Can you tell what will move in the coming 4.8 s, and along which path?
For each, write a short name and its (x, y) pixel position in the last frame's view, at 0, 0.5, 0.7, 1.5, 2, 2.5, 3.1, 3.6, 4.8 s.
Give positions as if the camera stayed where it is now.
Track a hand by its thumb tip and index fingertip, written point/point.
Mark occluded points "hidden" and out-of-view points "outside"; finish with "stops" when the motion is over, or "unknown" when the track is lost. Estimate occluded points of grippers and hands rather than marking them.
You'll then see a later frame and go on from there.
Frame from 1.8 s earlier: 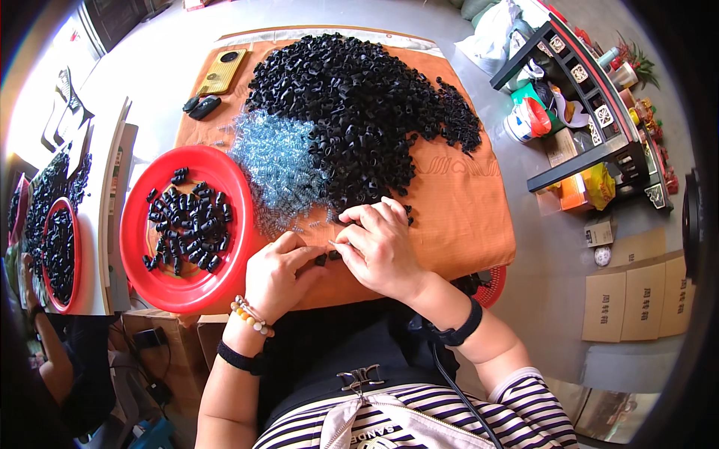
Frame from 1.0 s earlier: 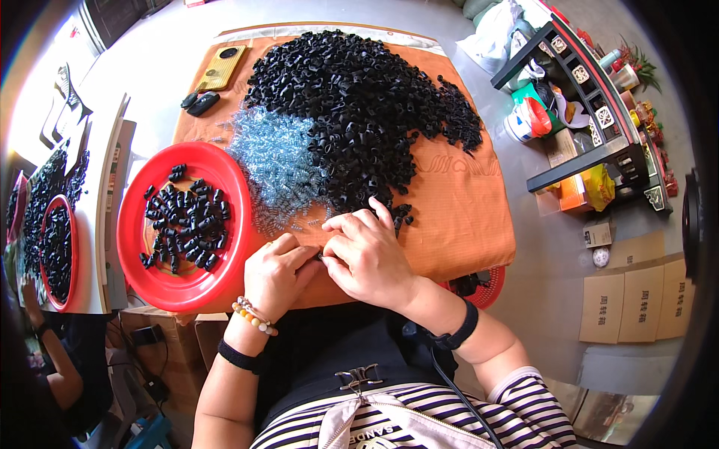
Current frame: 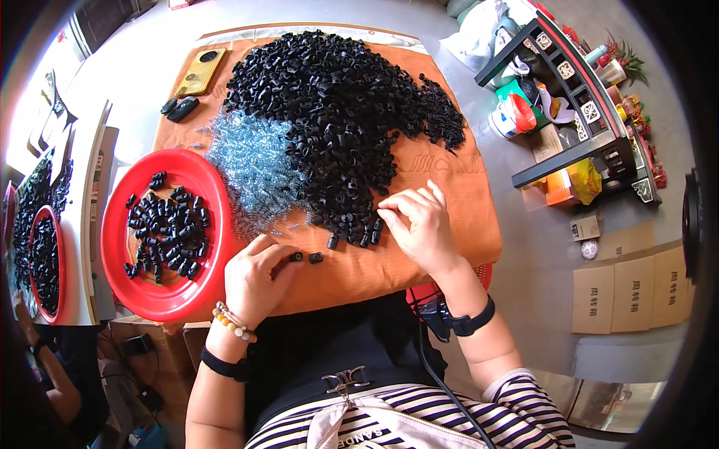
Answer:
small black plastic cap: (295, 257) (280, 253) (309, 275) (294, 259) (302, 263) stops
left hand: (299, 263)/(295, 253) (284, 259)/(281, 248) (311, 286)/(310, 272) (299, 265)/(296, 259) (308, 270)/(304, 260) stops
right hand: (385, 211)/(388, 210) (386, 209)/(387, 205) (373, 208)/(377, 208) (367, 210)/(361, 209) (366, 213)/(368, 214) (361, 218)/(362, 218) (364, 217)/(361, 213) (316, 265)/(311, 256) (312, 255)/(308, 246)

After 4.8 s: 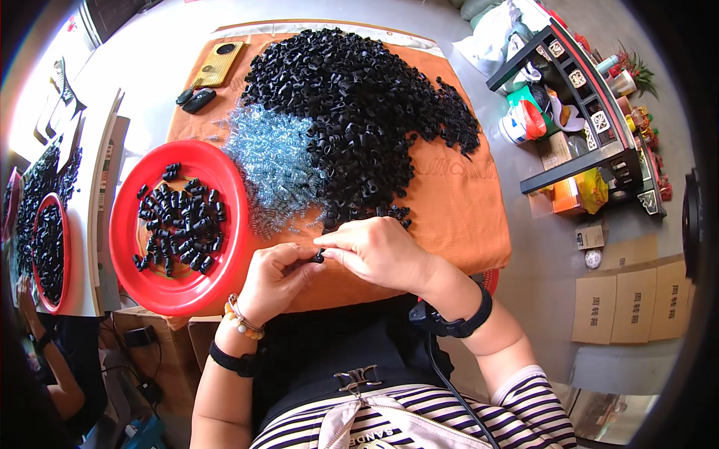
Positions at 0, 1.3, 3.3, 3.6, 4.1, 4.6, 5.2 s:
small black plastic cap: (318, 257) (306, 244) hidden hidden hidden hidden hidden
left hand: (321, 267)/(318, 256) (309, 251)/(309, 245) (358, 274)/(353, 222) (358, 273)/(353, 222) (356, 272)/(352, 224) (350, 275)/(347, 221) (345, 275)/(345, 218)
right hand: (330, 254)/(325, 244) (318, 249)/(313, 235) (369, 215)/(374, 209) (363, 217)/(369, 208) (363, 219)/(369, 214) (451, 145)/(450, 146) (463, 144)/(473, 141)

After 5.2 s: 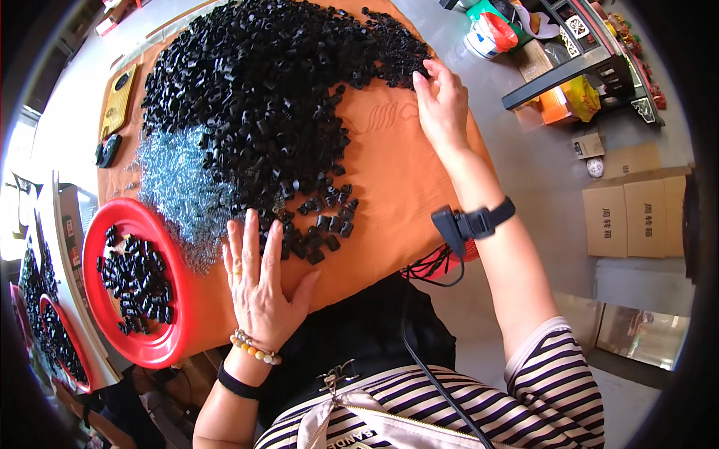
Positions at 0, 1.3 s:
left hand: (306, 276)/(277, 223) (276, 252)/(240, 216)
right hand: (413, 78)/(425, 70) (305, 182)/(305, 172)

